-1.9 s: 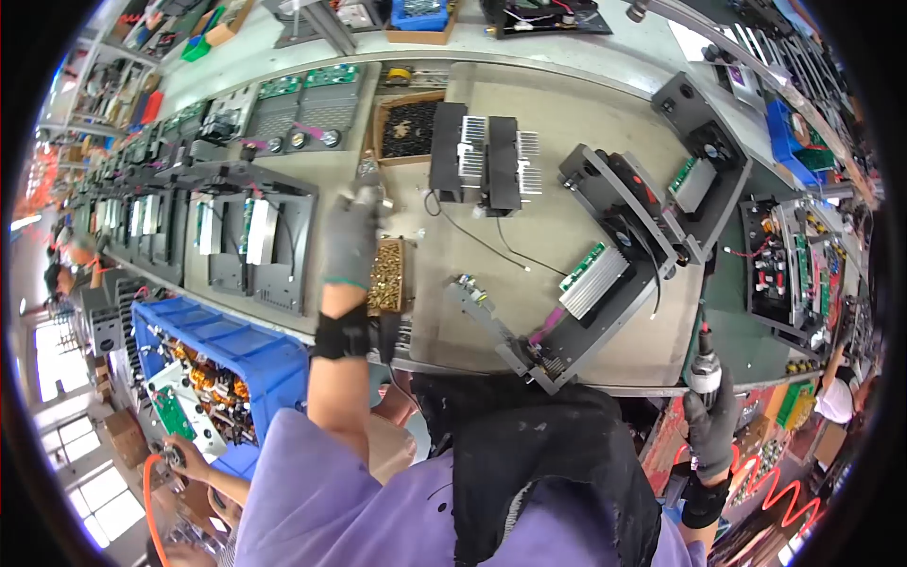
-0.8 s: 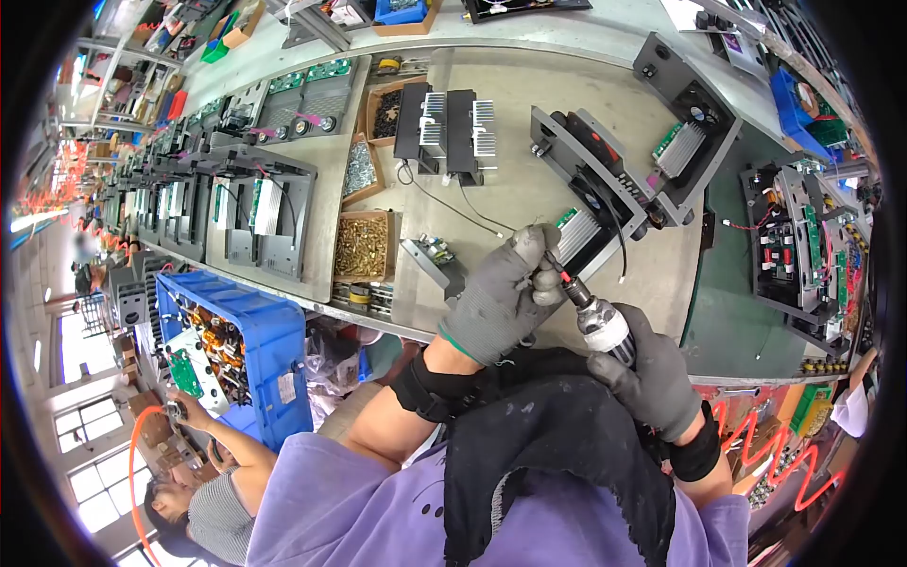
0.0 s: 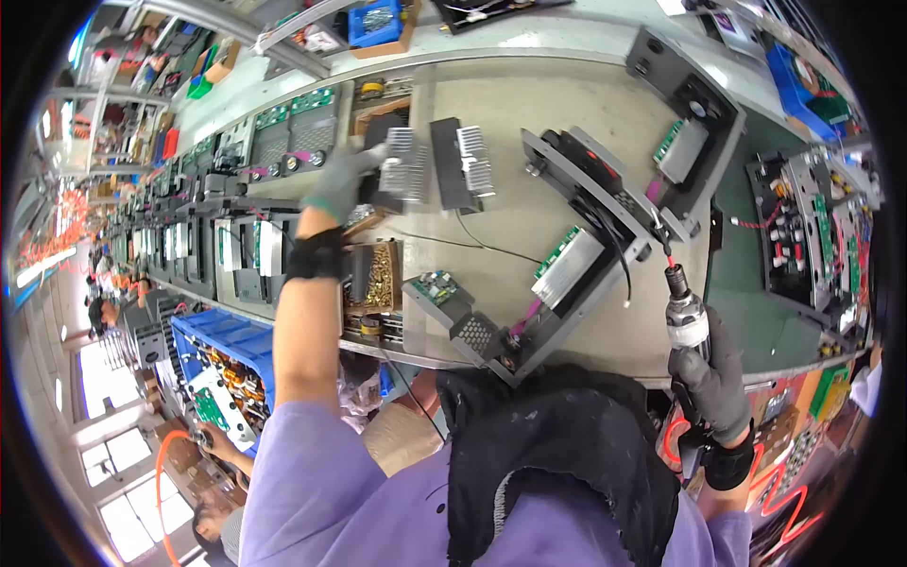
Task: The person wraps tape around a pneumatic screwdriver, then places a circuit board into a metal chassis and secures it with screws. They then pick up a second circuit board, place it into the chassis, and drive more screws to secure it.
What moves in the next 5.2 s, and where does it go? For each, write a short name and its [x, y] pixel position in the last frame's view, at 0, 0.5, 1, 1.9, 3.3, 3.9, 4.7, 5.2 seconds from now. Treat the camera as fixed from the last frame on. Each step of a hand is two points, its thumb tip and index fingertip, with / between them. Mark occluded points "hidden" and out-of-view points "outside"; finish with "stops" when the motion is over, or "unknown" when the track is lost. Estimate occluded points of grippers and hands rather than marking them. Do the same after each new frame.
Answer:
pneumatic screwdriver with white tape: [687, 323] [692, 360] [672, 341] [655, 327] [656, 332] [655, 328] [660, 316] [680, 342]
green circuit board with heatsink: [393, 163] [530, 242] [567, 250] [565, 250] [555, 254] [557, 256] [570, 260] [553, 263]
left hand: [384, 148]/[389, 149] [511, 302]/[529, 290] [534, 314]/[565, 300] [531, 309]/[563, 300] [517, 319]/[556, 304] [521, 318]/[551, 305] [538, 313]/[563, 308] [431, 230]/[430, 218]
right hand: [684, 355]/[680, 318] [668, 408]/[691, 349] [663, 377]/[679, 334] [655, 367]/[665, 321] [656, 366]/[667, 330] [656, 355]/[672, 323] [674, 326]/[678, 305] [662, 363]/[694, 330]

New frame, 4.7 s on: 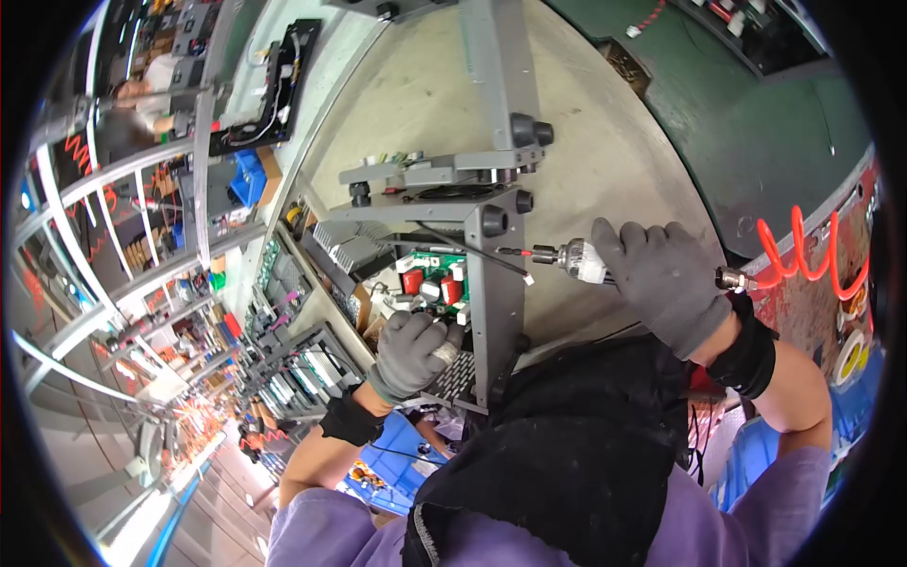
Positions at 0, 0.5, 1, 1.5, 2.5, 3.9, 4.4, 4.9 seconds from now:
pneumatic screwdriver with white tape: [588, 261] [645, 273] [616, 339] [562, 330] [766, 323] [632, 334] [599, 234] [666, 51]
green circuit board with heatsink: [431, 283] [405, 307] stops
green circuit board with heatsink: [347, 247] [347, 247] [347, 247] [347, 247] [347, 247] [347, 247] [340, 250] [254, 125]
left hand: [447, 343]/[460, 328] [351, 319]/[344, 312] [424, 391]/[417, 380] [482, 410]/[475, 394] [661, 253]/[659, 236] [460, 280]/[430, 233] [306, 256]/[310, 260] [283, 166]/[273, 145]
right hand: [625, 256]/[609, 227] [636, 314]/[657, 243] [605, 372]/[627, 328] [560, 353]/[570, 313] [741, 363]/[776, 309] [621, 398]/[635, 302] [584, 325]/[605, 207] [692, 146]/[662, 22]

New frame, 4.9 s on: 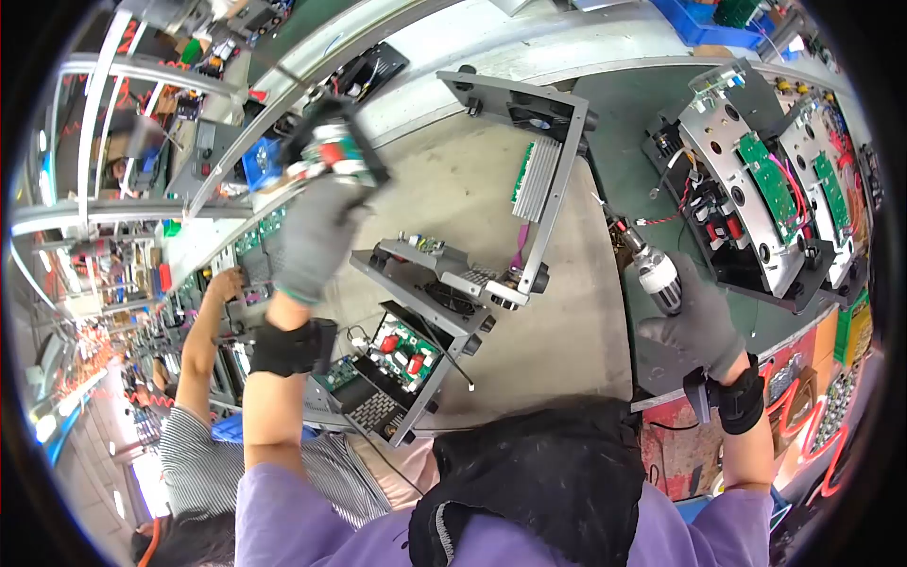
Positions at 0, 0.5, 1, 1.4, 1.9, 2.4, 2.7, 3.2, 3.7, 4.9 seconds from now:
pneumatic screwdriver with white tape: [658, 274] [687, 294] [695, 296] [694, 294] [692, 324] [673, 339] stops
gray U-shaped metal chassis: [557, 191] [557, 191] [571, 234] [584, 250] [587, 324] [578, 333] [574, 332] [579, 334] [587, 341] [590, 336]
green circuit board with heatsink: [335, 149] [522, 169] [527, 195] [528, 231] [533, 281] [528, 289] [527, 290] [522, 288] [551, 287] [567, 295]
left hand: [358, 212]/[361, 192] [527, 236]/[537, 232] [538, 260]/[547, 250] [552, 296]/[562, 288] [551, 338]/[564, 331] [539, 342]/[558, 339] [531, 344]/[553, 341] [530, 339]/[549, 332] [529, 345]/[537, 340] [540, 358]/[535, 346]
right hand: [642, 332]/[667, 254] [673, 340]/[696, 281] [686, 335]/[703, 286] [683, 330]/[693, 282] [694, 361]/[704, 308] [677, 366]/[686, 323] [674, 368]/[685, 327] [673, 369]/[683, 328] [662, 362]/[673, 315] [661, 361]/[672, 314]

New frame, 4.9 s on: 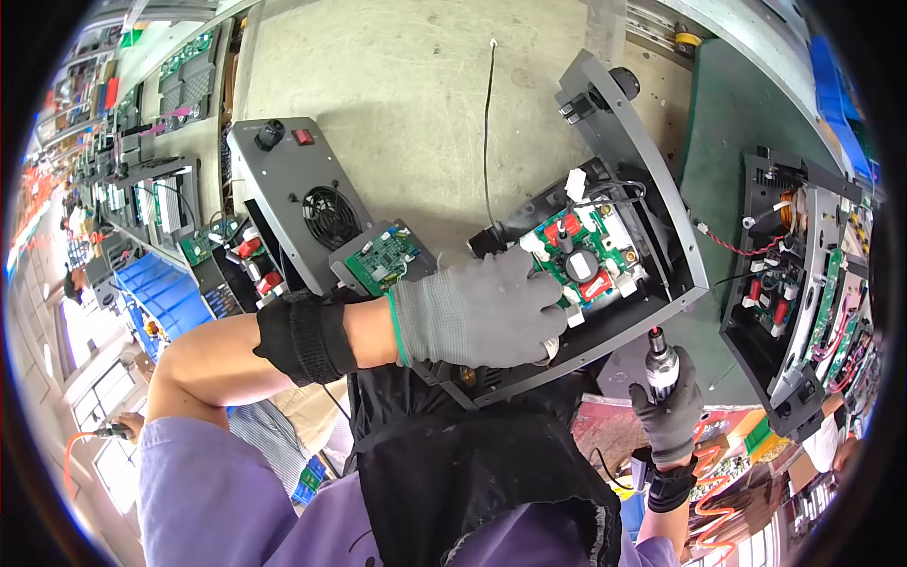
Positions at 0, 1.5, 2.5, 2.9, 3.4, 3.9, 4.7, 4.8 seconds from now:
pneumatic screwdriver with white tape: [662, 367] [674, 353] [649, 413] hidden hidden hidden hidden hidden
gray U-shaped metal chassis: [283, 241] [283, 241] [283, 241] [304, 275] [297, 254] [256, 157] [332, 225] [301, 233]
gray U-shaped metal chassis: [595, 337] [604, 337] [606, 304] [601, 284] [624, 220] [621, 136] [658, 193] [666, 158]
green circuit board with heatsink: [255, 262] [255, 262] [255, 262] [289, 238] [278, 216] [253, 193] [354, 281] [326, 288]
green circuit board with heatsink: [582, 259] [597, 254] [597, 268] [598, 228] [660, 167] [632, 196] [661, 243] [669, 205]
left hand: [522, 339]/[522, 322] [533, 336]/[538, 318] [522, 379]/[517, 345] [213, 264]/[185, 259] [175, 221]/[187, 220] [182, 222]/[179, 213] [253, 298]/[267, 285] [231, 308]/[249, 290]
right hand: [637, 385]/[678, 347] [648, 369]/[700, 340] [635, 406]/[674, 406] [654, 179]/[698, 118] [740, 56]/[737, 84] [678, 296]/[702, 281] [656, 310]/[655, 286] [680, 267]/[671, 246]

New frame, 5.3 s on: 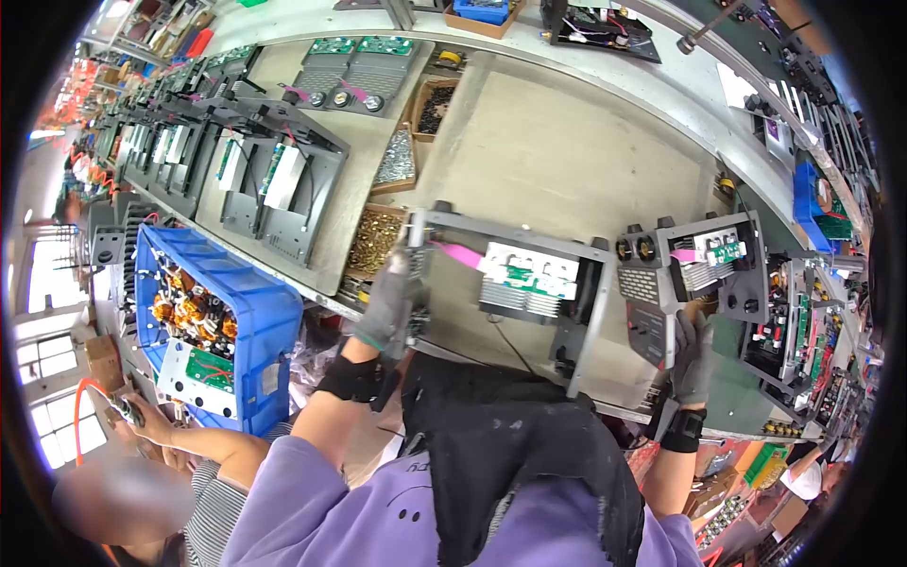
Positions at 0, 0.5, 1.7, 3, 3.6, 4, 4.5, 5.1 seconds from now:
pneumatic screwdriver with white tape: hidden hidden hidden hidden [701, 366] [623, 337] [613, 328] [583, 289]
gray U-shaped metal chassis: [513, 244] [558, 246] stops
gray U-shaped metal chassis: [701, 241] [709, 224] stops
green circuit board with heatsink: [522, 295] [570, 307] stops
left hand: [400, 252]/[423, 255] [421, 170]/[416, 160] [410, 133]/[405, 126] [417, 101]/[415, 108] [548, 287]/[559, 300] [541, 284]/[554, 316] [546, 296]/[550, 321] [525, 273]/[530, 251]
right hand: [713, 327]/[694, 311] [662, 299]/[665, 282] [661, 300]/[666, 286] [679, 443]/[678, 442] [760, 398]/[766, 316] [641, 338]/[679, 277] [602, 333]/[636, 266] [578, 278]/[608, 249]

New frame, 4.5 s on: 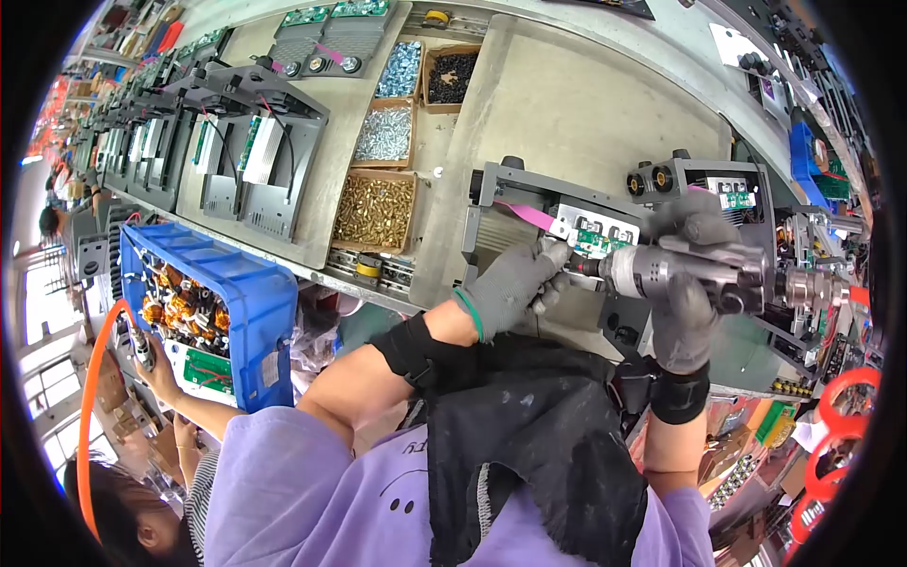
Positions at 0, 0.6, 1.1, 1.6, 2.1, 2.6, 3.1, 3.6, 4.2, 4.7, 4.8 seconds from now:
pneumatic screwdriver with white tape: [656, 274] [616, 233] [600, 216] [604, 211] [651, 196] [807, 264] [817, 271] [784, 219] [781, 188] [762, 182] [764, 180]
left hand: [568, 248]/[572, 275] [540, 226]/[543, 202] [535, 220]/[538, 182] [402, 117]/[406, 109] [414, 73]/[415, 68] [621, 120]/[621, 105] [723, 229]/[733, 225] [710, 205]/[716, 192] [699, 189]/[698, 185] [701, 163]/[699, 146] [677, 155]/[673, 122]
right hand: [648, 279]/[672, 206] [610, 221]/[641, 188] [585, 193]/[619, 160] [583, 200]/[611, 188] [646, 241]/[687, 176] [835, 307]/[848, 280] [829, 293]/[842, 273] [785, 216]/[801, 206] [771, 170]/[783, 161] [751, 163]/[760, 154] [754, 159]/[763, 151]

